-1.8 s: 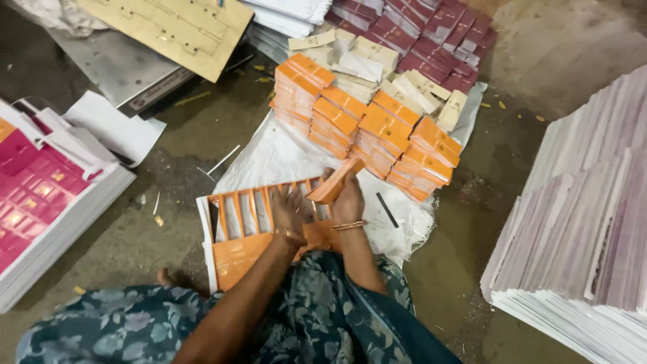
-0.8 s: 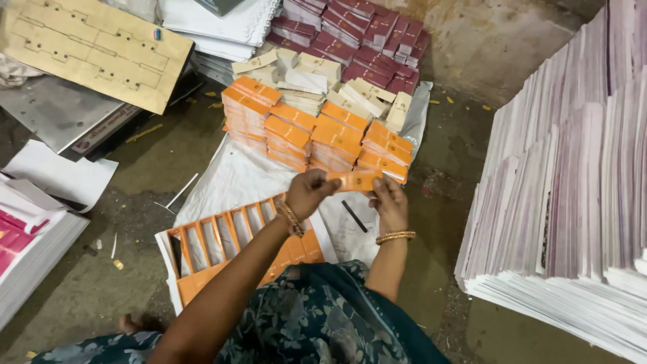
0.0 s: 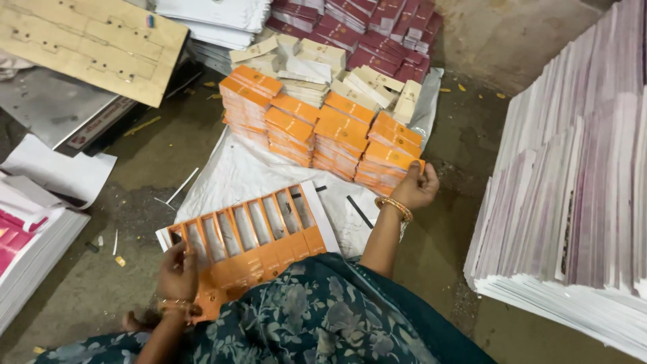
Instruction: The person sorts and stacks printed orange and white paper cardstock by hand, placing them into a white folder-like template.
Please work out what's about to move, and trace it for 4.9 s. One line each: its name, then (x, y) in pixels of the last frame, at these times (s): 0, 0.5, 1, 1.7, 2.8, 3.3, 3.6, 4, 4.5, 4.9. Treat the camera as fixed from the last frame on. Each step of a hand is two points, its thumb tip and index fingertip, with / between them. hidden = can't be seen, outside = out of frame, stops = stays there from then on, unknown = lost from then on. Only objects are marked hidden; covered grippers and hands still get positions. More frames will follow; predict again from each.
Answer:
bundle of orange cards: (392, 158) (367, 150) stops
stack of orange die-cut sheets with white borders: (251, 251) (256, 251) (271, 227) (260, 228) (268, 229) (262, 234) (257, 233) (260, 235) (257, 231) (229, 249)
bundle of orange cards: hidden hidden hidden hidden (217, 278) (211, 278) (210, 278) (215, 280) (228, 255) (269, 220)
left hand: (195, 250)/(187, 243) (207, 276)/(188, 284) (206, 260)/(197, 270) (191, 251)/(206, 258) (204, 259)/(220, 257) (202, 253)/(218, 256) (193, 252)/(214, 252) (204, 256)/(220, 253) (203, 253)/(211, 258) (176, 264)/(166, 265)
right hand: (417, 162)/(426, 164) (405, 159)/(417, 163) (251, 215)/(252, 211) (213, 248)/(220, 229) (224, 228)/(234, 230) (190, 259)/(200, 248) (188, 282)/(194, 266) (201, 285)/(204, 262) (235, 256)/(237, 246) (284, 213)/(288, 207)

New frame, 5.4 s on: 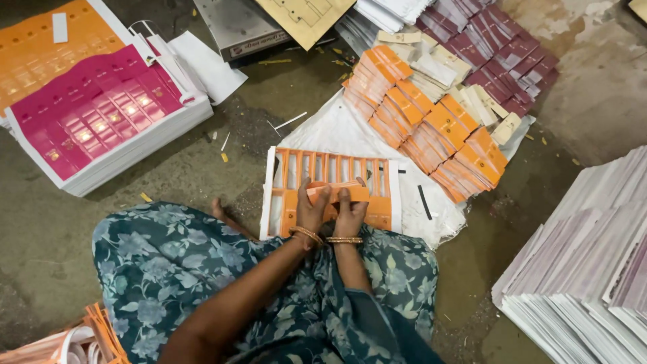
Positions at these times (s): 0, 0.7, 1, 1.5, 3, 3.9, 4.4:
bundle of orange cards: (338, 193) (302, 200) (285, 191) (284, 216) (305, 224) (187, 231) (166, 239)
left hand: (320, 189)/(305, 180) (315, 198)/(301, 173) (312, 193)/(301, 176) (300, 215)/(300, 220) (316, 239)/(322, 226) (187, 246)/(176, 236) (176, 245)/(134, 224)
right hand: (343, 190)/(357, 178) (329, 200)/(324, 186) (310, 203)/(295, 192) (295, 193)/(293, 176) (301, 230)/(305, 193) (213, 230)/(207, 221) (192, 240)/(184, 204)

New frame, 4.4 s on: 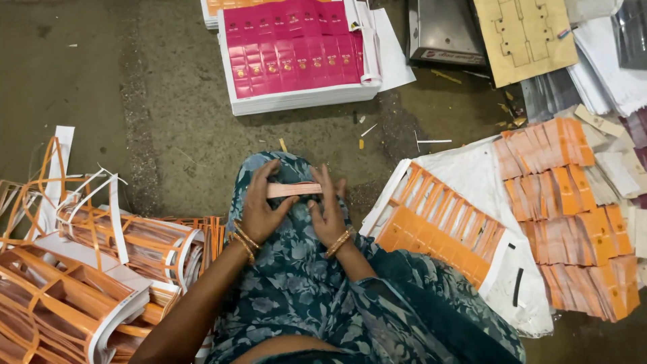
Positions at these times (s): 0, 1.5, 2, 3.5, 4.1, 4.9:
bundle of orange cards: (294, 189) (410, 225) (584, 282) (607, 293) stops
left hand: (296, 198)/(278, 162) (393, 228)/(395, 233) (376, 224)/(376, 228) (406, 232)/(392, 214) (404, 227)/(386, 214) (400, 202)/(392, 216)
right hand: (308, 200)/(323, 167) (438, 253)/(439, 246) (588, 286)/(590, 291) (478, 190)/(488, 194) (421, 214)/(426, 220) (423, 212)/(432, 211)

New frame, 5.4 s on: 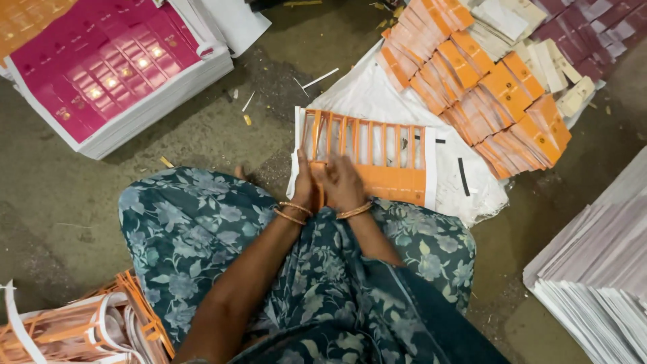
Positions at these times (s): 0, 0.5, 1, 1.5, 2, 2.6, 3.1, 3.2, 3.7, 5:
bundle of orange cards: (317, 183) (322, 191) (329, 203) (398, 168) (366, 157) (377, 155) (397, 112) (395, 87) (407, 64) (420, 60)
left hand: (300, 152)/(329, 154) (321, 164)/(330, 169) (321, 166)/(331, 175) (316, 172)/(317, 180) (342, 173)/(330, 165) (348, 186)/(330, 166) (373, 107)/(373, 110) (374, 81)/(373, 85) (398, 53)/(385, 56) (420, 92)/(393, 36)
right hand: (325, 166)/(336, 155) (319, 193)/(328, 177) (333, 209)/(329, 199) (400, 164)/(399, 164) (370, 156)/(374, 154) (375, 153)/(387, 146) (397, 144)/(402, 140) (396, 143)/(402, 139) (391, 143)/(395, 139) (389, 144)/(389, 139)

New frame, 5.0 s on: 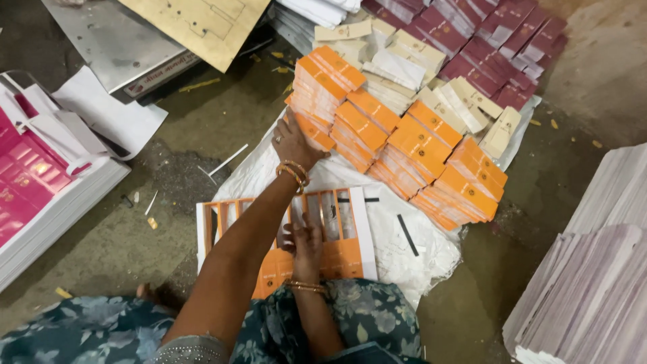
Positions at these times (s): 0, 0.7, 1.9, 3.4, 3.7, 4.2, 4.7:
stack of orange die-cut sheets with white borders: (286, 244) (286, 244) (283, 247) (268, 250) (271, 244) (268, 244) (262, 250)
bundle of orange cards: (312, 131) (294, 142) stops
bundle of orange cards: hidden hidden hidden (243, 281) (245, 274) (243, 276) (232, 273)
left hand: (331, 156)/(286, 108) (262, 283)/(240, 267) (242, 246)/(253, 259) (234, 245)/(239, 265) (233, 246)/(243, 264) (234, 251)/(240, 271) (211, 250)/(237, 261)
right hand: (300, 224)/(305, 213) (267, 254)/(271, 241) (272, 245)/(277, 236) (250, 241)/(258, 236) (255, 236)/(262, 231) (250, 244)/(265, 232) (218, 268)/(231, 258)

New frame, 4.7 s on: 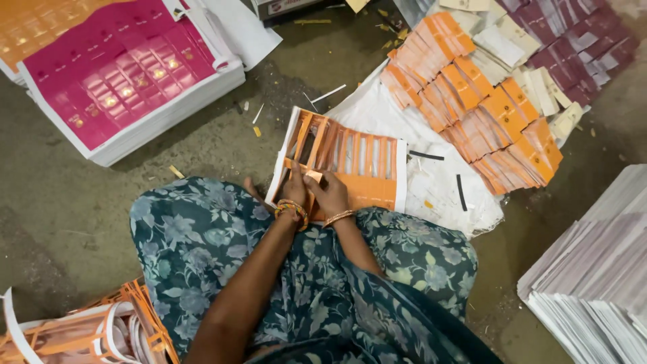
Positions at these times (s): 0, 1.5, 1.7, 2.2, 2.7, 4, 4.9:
stack of orange die-cut sheets with white borders: (343, 173) (340, 181) (342, 180) (340, 175) (344, 177) (322, 167) (322, 167)
bundle of orange cards: (312, 186) (314, 204) (311, 203) (294, 209) (347, 194) (357, 168) hidden
left hand: (298, 163)/(307, 182) (317, 172)/(310, 190) (313, 171)/(309, 187) (312, 169)/(317, 185) (321, 185)/(317, 192) (324, 186)/(321, 182) (333, 203)/(299, 189)
right hand: (313, 174)/(320, 171) (314, 200)/(319, 191) (313, 198)/(316, 186) (296, 219)/(300, 210) (352, 194)/(360, 188) (379, 166)/(378, 163) (391, 129)/(391, 130)

